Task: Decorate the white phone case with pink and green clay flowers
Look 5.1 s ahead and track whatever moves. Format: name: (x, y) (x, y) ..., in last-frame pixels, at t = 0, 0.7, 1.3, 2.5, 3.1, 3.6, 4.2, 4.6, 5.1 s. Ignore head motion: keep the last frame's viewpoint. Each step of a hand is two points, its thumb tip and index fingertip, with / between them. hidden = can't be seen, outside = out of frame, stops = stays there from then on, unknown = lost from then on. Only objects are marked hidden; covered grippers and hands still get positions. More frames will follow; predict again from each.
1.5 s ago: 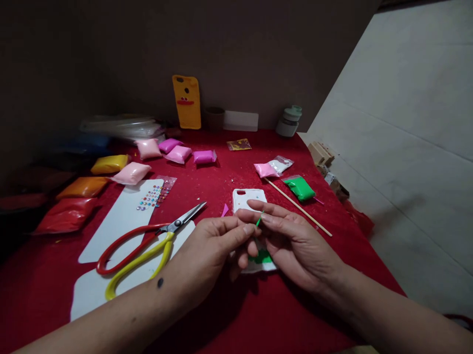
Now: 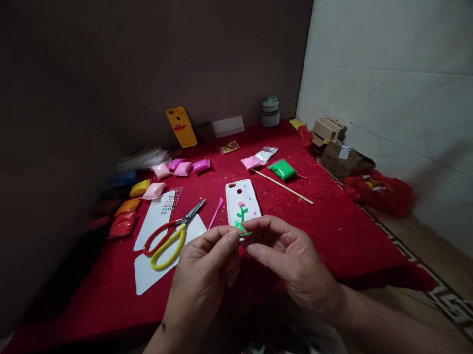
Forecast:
thin green clay strip: (245, 234) (249, 247) (243, 249) (240, 248) (241, 252) (240, 254) (242, 251) stops
left hand: (240, 230)/(242, 239) (243, 238)/(249, 255) (237, 243)/(246, 255) (232, 243)/(242, 258) (235, 245)/(237, 275) (233, 251)/(239, 271) (235, 251)/(242, 276) (237, 255)/(245, 276) (240, 258)/(251, 263)
right hand: (248, 249)/(247, 229) (247, 251)/(244, 245) (243, 253)/(240, 250) (241, 261)/(243, 243) (237, 262)/(235, 250) (238, 268)/(237, 248) (241, 254)/(241, 255) (243, 252)/(242, 253) (246, 247)/(239, 244)

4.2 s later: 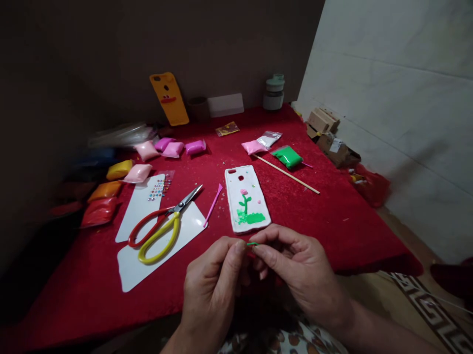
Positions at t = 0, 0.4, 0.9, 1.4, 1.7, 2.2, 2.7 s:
thin green clay strip: (251, 244) (252, 245) (253, 244) (255, 247) (256, 247) (258, 245) (261, 250)
left hand: (244, 244)/(251, 271) (246, 248)/(254, 270) (250, 252)/(263, 257) (252, 259)/(267, 255) (257, 261)/(264, 252) (253, 259)/(267, 254) (253, 279)/(272, 251)
right hand: (252, 247)/(250, 248) (254, 245)/(250, 245) (258, 240)/(247, 236) (258, 244)/(251, 239) (261, 240)/(254, 242) (266, 241)/(253, 238) (261, 256)/(249, 241)

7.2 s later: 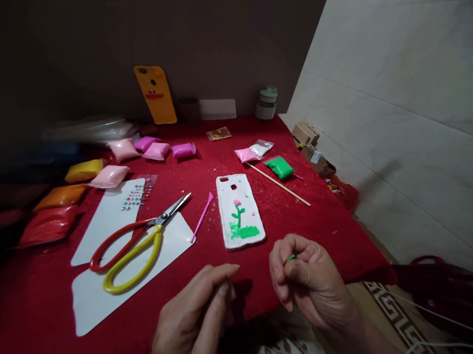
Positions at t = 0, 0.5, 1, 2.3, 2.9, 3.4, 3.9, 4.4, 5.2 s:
thin green clay strip: (290, 258) (283, 253) (284, 248) (284, 249) (280, 252) (268, 253) (266, 256) (263, 254) (244, 228)
right hand: (285, 267)/(284, 266) (281, 251)/(276, 255) (283, 246)/(277, 251) (284, 250)/(281, 260) (281, 255)/(278, 258) (268, 261)/(269, 254) (269, 271)/(274, 249) (269, 263)/(269, 253) (279, 222)/(273, 222)

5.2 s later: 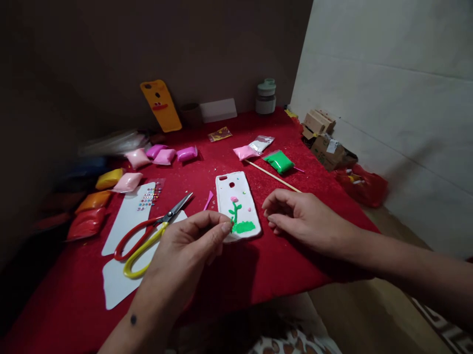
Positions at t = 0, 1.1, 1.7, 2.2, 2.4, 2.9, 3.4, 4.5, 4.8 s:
thin green clay strip: (232, 223) (203, 204) (197, 203) (238, 215) (237, 214) (241, 216) stops
left hand: (234, 223)/(231, 232) (206, 203)/(203, 211) (203, 205)/(204, 213) (236, 217)/(239, 228) (237, 215)/(238, 226) (239, 217)/(240, 229) (238, 217)/(240, 229) (235, 220)/(238, 227) (235, 220)/(239, 228)
right hand: (272, 217)/(265, 217) (256, 196)/(252, 198) (242, 193)/(234, 185) (249, 189)/(245, 185) (249, 189)/(247, 187) (250, 190)/(248, 188) (250, 191)/(248, 187) (251, 190)/(253, 188) (251, 190)/(252, 188)

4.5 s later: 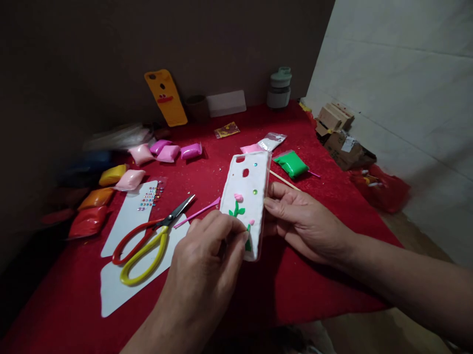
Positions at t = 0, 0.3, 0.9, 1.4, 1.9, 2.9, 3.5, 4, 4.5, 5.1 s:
left hand: (239, 234)/(243, 244) (240, 234)/(243, 245) (244, 233)/(247, 242) (242, 233)/(247, 240) (242, 230)/(248, 237) (233, 236)/(241, 240) (232, 247)/(245, 228) (234, 247)/(247, 227) (234, 254)/(247, 229) (236, 261)/(246, 236)

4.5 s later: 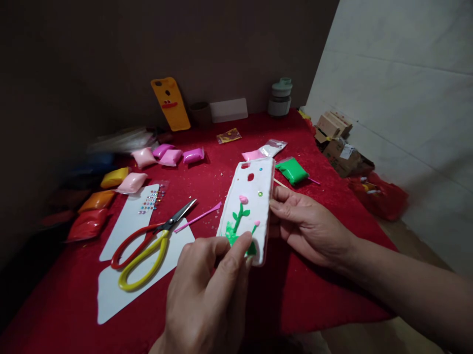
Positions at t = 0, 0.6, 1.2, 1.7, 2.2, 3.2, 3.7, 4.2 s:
white phone case: (247, 210) (246, 211) (245, 213) (242, 212) (241, 218) (215, 194) (211, 197) (213, 200)
thin green clay strip: (253, 231) (253, 234) (253, 234) (254, 236) (255, 247) (234, 213) (230, 215) (231, 219)
left hand: (236, 260)/(249, 234) (238, 267)/(248, 242) (238, 269)/(249, 247) (240, 266)/(249, 243) (180, 256)/(187, 279) (187, 171)/(201, 159) (189, 173)/(201, 162) (191, 174)/(204, 164)
right hand: (264, 201)/(263, 198) (264, 204)/(261, 199) (264, 202)/(261, 196) (263, 206)/(258, 198) (266, 210)/(253, 190) (239, 191)/(229, 189) (229, 219)/(222, 198) (222, 217)/(222, 198)

